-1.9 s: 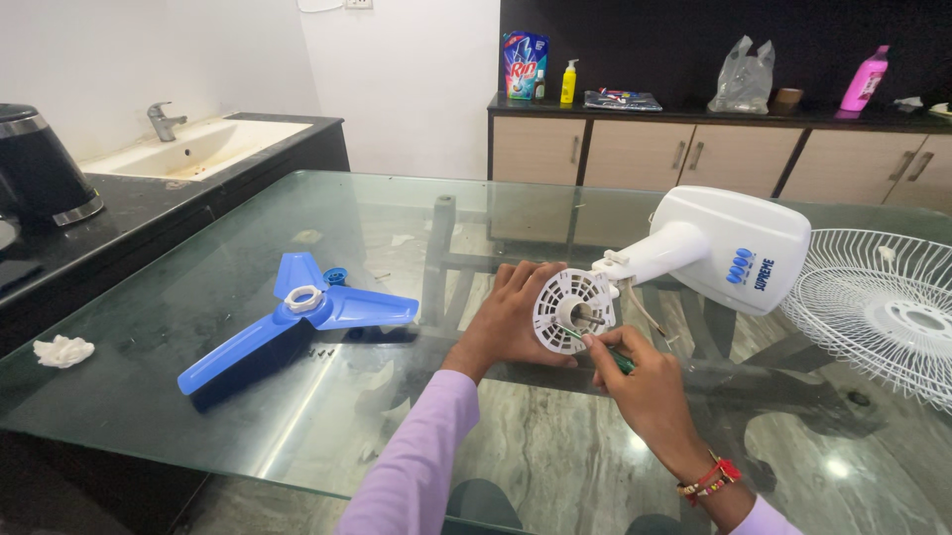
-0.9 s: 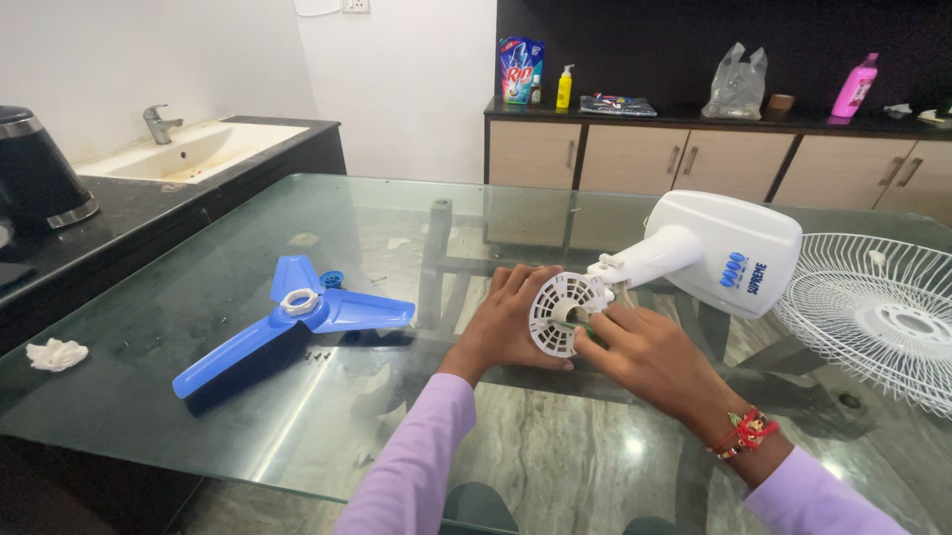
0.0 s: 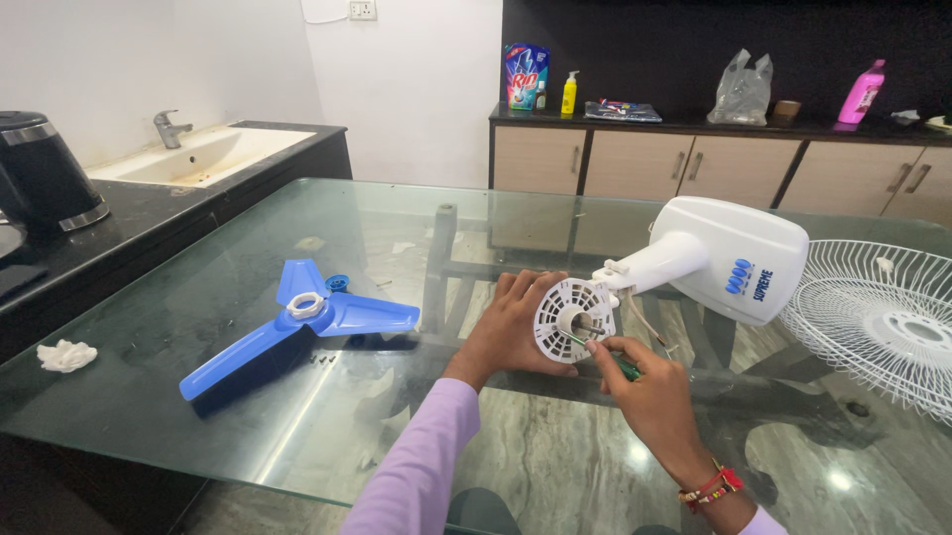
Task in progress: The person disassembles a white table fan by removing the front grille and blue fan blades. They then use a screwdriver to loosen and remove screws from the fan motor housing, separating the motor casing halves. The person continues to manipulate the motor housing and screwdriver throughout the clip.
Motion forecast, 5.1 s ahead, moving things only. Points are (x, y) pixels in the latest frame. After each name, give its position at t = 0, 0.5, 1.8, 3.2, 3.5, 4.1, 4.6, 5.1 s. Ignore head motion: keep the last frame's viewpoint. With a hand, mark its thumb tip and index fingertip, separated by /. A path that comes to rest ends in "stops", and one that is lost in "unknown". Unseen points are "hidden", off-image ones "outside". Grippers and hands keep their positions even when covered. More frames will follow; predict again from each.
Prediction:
green screwdriver: (610, 358) (586, 345) (610, 360) (600, 350) (608, 365) (602, 363) (641, 367) (677, 370)
right hand: (592, 353)/(598, 350) (580, 354)/(595, 348) (594, 355)/(605, 350) (598, 363)/(608, 343) (594, 359)/(602, 355) (584, 360)/(597, 348) (600, 359)/(600, 357) (684, 393)/(682, 373)

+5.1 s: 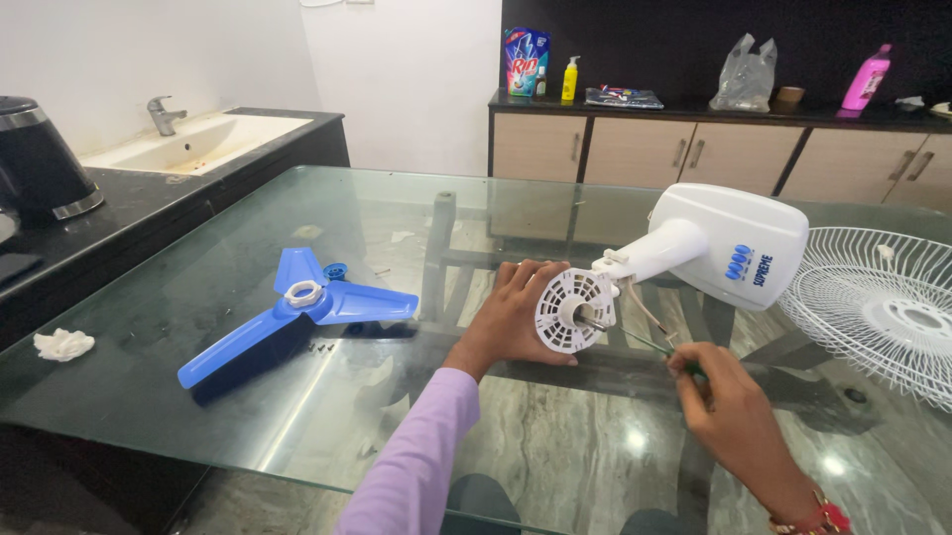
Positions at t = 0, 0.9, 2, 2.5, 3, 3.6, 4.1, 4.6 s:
green screwdriver: (674, 358) (764, 414) (768, 406) stops
left hand: (573, 359)/(562, 265) (572, 361)/(565, 267) (571, 364)/(565, 272) (570, 363)/(562, 270) (568, 366)/(565, 275) (555, 373)/(564, 289) (551, 373)/(563, 287) (541, 337)/(508, 269)
right hand: (680, 380)/(679, 361) (738, 416)/(757, 403) (748, 387)/(752, 368) (593, 329)/(617, 277) (578, 342)/(597, 312) (577, 352)/(590, 351) (571, 353)/(591, 355) (623, 325)/(628, 309)

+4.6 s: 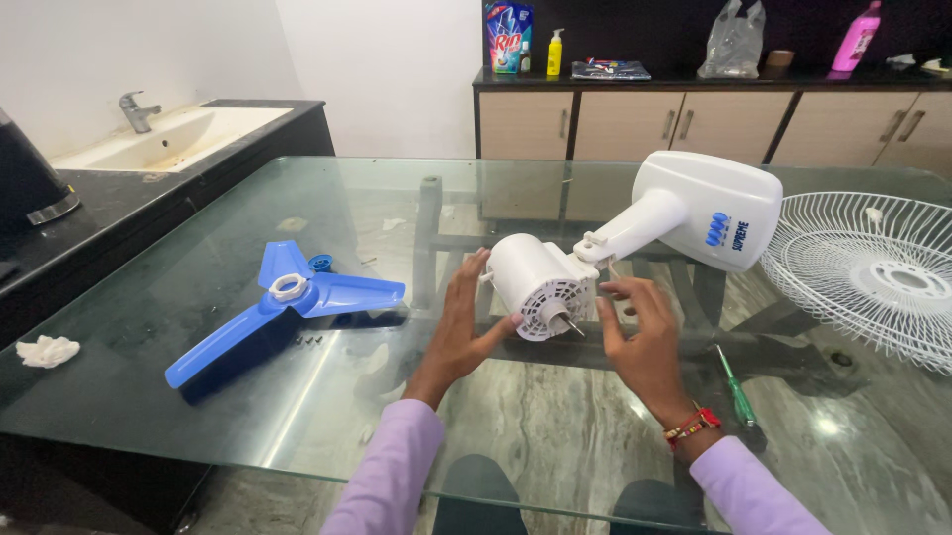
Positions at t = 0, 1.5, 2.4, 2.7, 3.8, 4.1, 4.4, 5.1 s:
white table fan body with motor housing: (635, 227) (625, 224) (639, 226) (653, 238) (645, 242) (643, 243) (642, 248) (652, 245)
small metal screw: hidden hidden hidden hidden (536, 287) (535, 296) (526, 300) (406, 325)
left hand: (520, 319)/(484, 252) (538, 319)/(487, 259) (553, 320)/(517, 249) (544, 331)/(516, 250) (529, 298)/(526, 284) (531, 300)/(530, 290) (524, 304)/(521, 296) (342, 322)/(330, 310)
right hand: (600, 302)/(604, 285) (594, 305)/(600, 295) (603, 300)/(606, 293) (603, 307)/(602, 300) (553, 287)/(542, 288) (547, 294)/(536, 300) (553, 298)/(545, 299) (555, 304)/(558, 303)

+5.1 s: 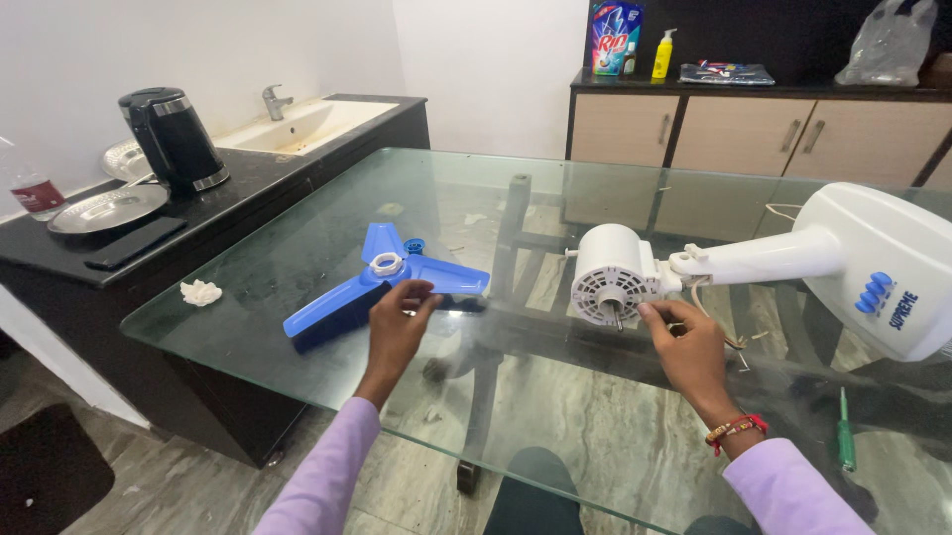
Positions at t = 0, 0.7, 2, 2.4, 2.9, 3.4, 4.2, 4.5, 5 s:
small metal screw: (497, 307) (401, 315) (401, 318) (408, 316) (418, 313) stops
left hand: (437, 298)/(428, 286) (420, 316)/(407, 301) (417, 312)/(407, 298) (430, 287)/(414, 281) (545, 267)/(524, 260) (614, 283)/(581, 249) (627, 306)/(587, 254) (625, 305)/(586, 254) (637, 328)/(586, 255)
right hand: (643, 310)/(646, 310) (645, 316)/(648, 313) (655, 312)/(656, 310) (665, 303)/(666, 300) (676, 298)/(676, 296) (686, 295)/(686, 296) (752, 273)/(743, 268) (760, 292)/(763, 285) (801, 326)/(851, 330)

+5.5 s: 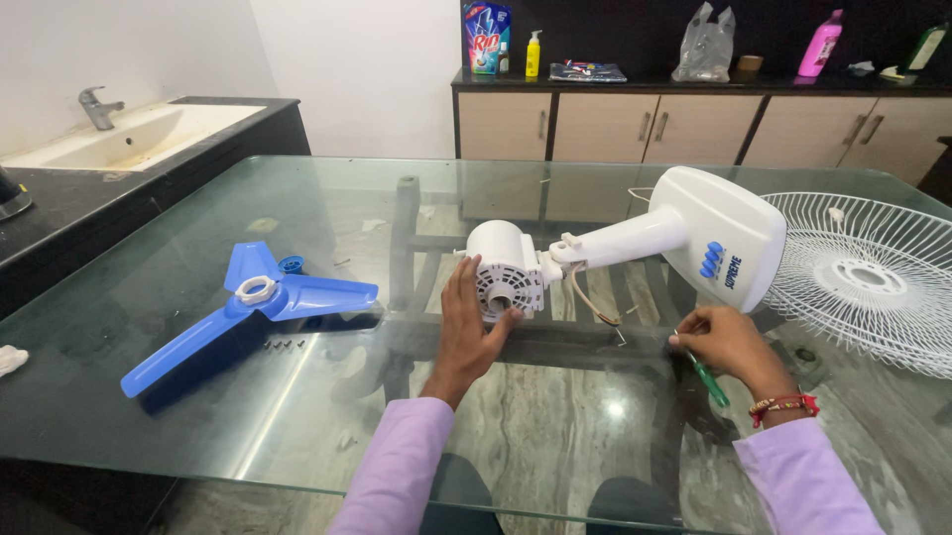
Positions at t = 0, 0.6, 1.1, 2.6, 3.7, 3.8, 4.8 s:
green screwdriver: (705, 376) (705, 376) (705, 376) (705, 376) (705, 376) (705, 376) (705, 353)
left hand: (521, 308)/(474, 256) (469, 278)/(452, 266) (482, 282)/(463, 266) (499, 294)/(475, 281) (500, 289)/(473, 241) (487, 282)/(457, 241) (478, 283)/(463, 262)
right hand: (677, 341)/(685, 335) (695, 321)/(709, 318) (633, 310)/(629, 296) (527, 292)/(529, 267) (573, 277)/(572, 251) (602, 262)/(602, 241) (701, 357)/(718, 355)

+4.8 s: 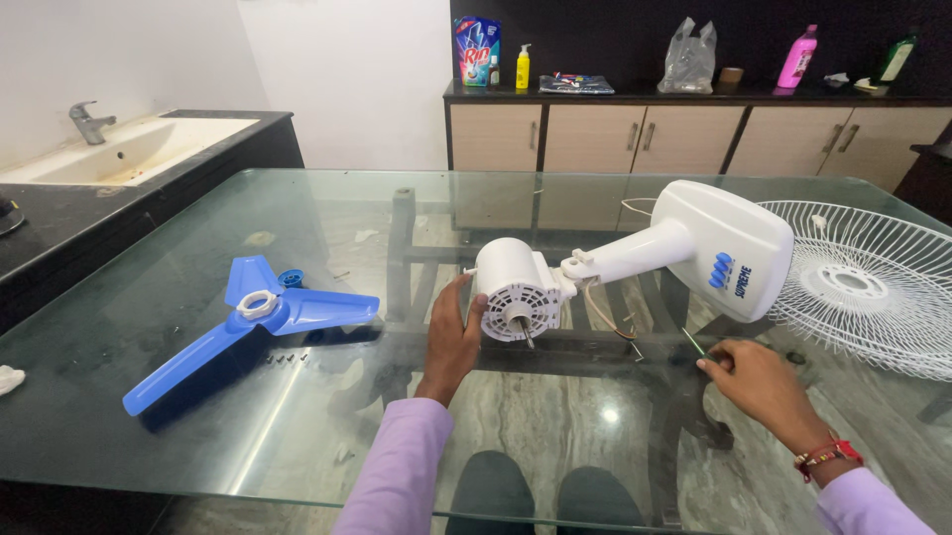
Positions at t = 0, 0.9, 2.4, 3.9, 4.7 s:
green screwdriver: (710, 361) (562, 269) (544, 290) (530, 275) (534, 274)
left hand: (482, 295)/(465, 274) (488, 295)/(469, 269) (512, 309)/(500, 269) (502, 292)/(497, 280) (499, 294)/(500, 281)
right hand: (702, 364)/(718, 362) (560, 278)/(563, 262) (538, 309)/(544, 302) (546, 280)/(533, 271) (546, 280)/(538, 269)

